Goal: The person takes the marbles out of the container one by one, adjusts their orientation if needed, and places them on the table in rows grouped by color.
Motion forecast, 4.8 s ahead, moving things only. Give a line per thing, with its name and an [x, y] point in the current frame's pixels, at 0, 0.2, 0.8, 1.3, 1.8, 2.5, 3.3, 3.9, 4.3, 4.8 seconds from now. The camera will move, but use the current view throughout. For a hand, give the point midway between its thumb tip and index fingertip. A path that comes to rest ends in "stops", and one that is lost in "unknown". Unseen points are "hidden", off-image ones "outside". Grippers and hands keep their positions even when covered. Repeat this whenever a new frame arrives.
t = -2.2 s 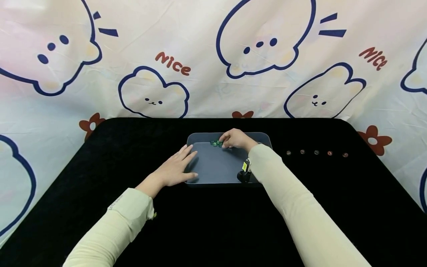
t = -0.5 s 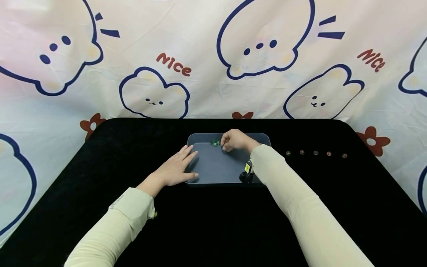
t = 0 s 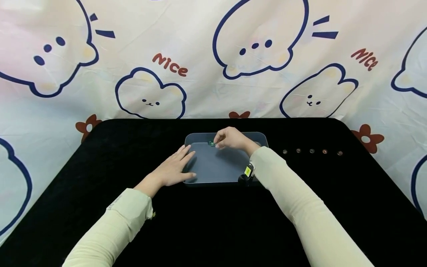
green glass marble: [217, 146] [213, 145] [225, 149] [242, 152] [255, 159] [273, 164] [288, 168] stops
right hand: [211, 145] [208, 146] [220, 150] [237, 153] [251, 159] [269, 165] [285, 168] [284, 165] stops

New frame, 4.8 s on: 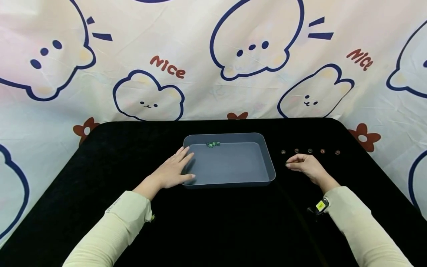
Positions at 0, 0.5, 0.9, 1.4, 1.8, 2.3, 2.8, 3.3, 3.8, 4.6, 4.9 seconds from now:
right hand: [282, 165] [282, 165] [283, 166] [291, 166] [289, 171] [282, 169] [270, 168] [256, 163] [241, 158] [229, 146] [224, 142]

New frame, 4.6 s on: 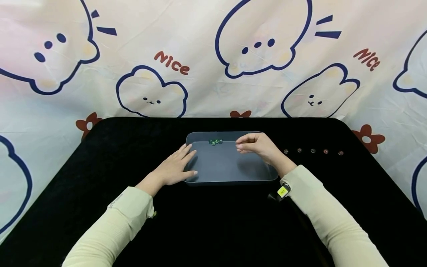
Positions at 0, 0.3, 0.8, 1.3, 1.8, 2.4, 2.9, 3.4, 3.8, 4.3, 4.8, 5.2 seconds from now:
right hand: [233, 144] [228, 140] [219, 135] [215, 135] [212, 139] [207, 141] [203, 142] [198, 143] [199, 144] [202, 147] [203, 146] [203, 143]

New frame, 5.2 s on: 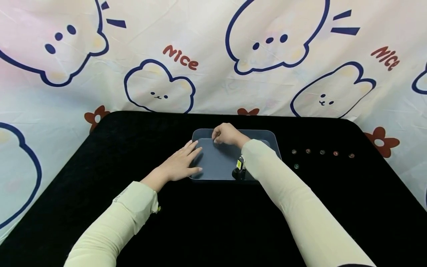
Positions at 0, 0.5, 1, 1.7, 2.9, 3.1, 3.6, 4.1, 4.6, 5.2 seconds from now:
green glass marble: [214, 141] [220, 138] [224, 142] [241, 152] [286, 157] [293, 159] [308, 163] [313, 163] stops
right hand: [210, 141] [216, 140] [219, 142] [236, 151] [282, 157] [290, 159] [304, 163] [309, 163] stops

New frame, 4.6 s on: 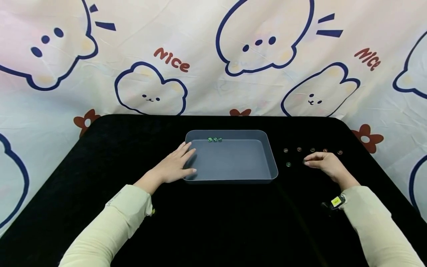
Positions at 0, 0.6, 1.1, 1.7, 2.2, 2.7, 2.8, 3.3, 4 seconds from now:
right hand: [301, 162] [299, 161] [302, 161] [303, 162] [288, 162] [267, 158] [263, 155] [247, 144] [232, 135]

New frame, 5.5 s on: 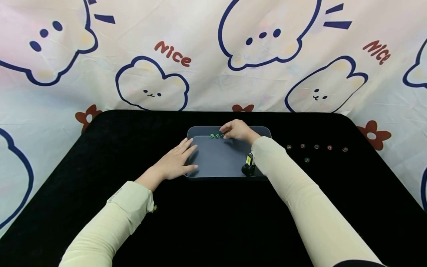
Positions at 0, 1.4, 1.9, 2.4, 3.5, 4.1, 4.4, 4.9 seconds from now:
green glass marble: [222, 136] [223, 137] [225, 135] [230, 134] [252, 147] [272, 152] [280, 156] [292, 158]
right hand: [217, 135] [220, 138] [220, 135] [225, 135] [248, 147] [267, 152] [275, 156] [287, 159]

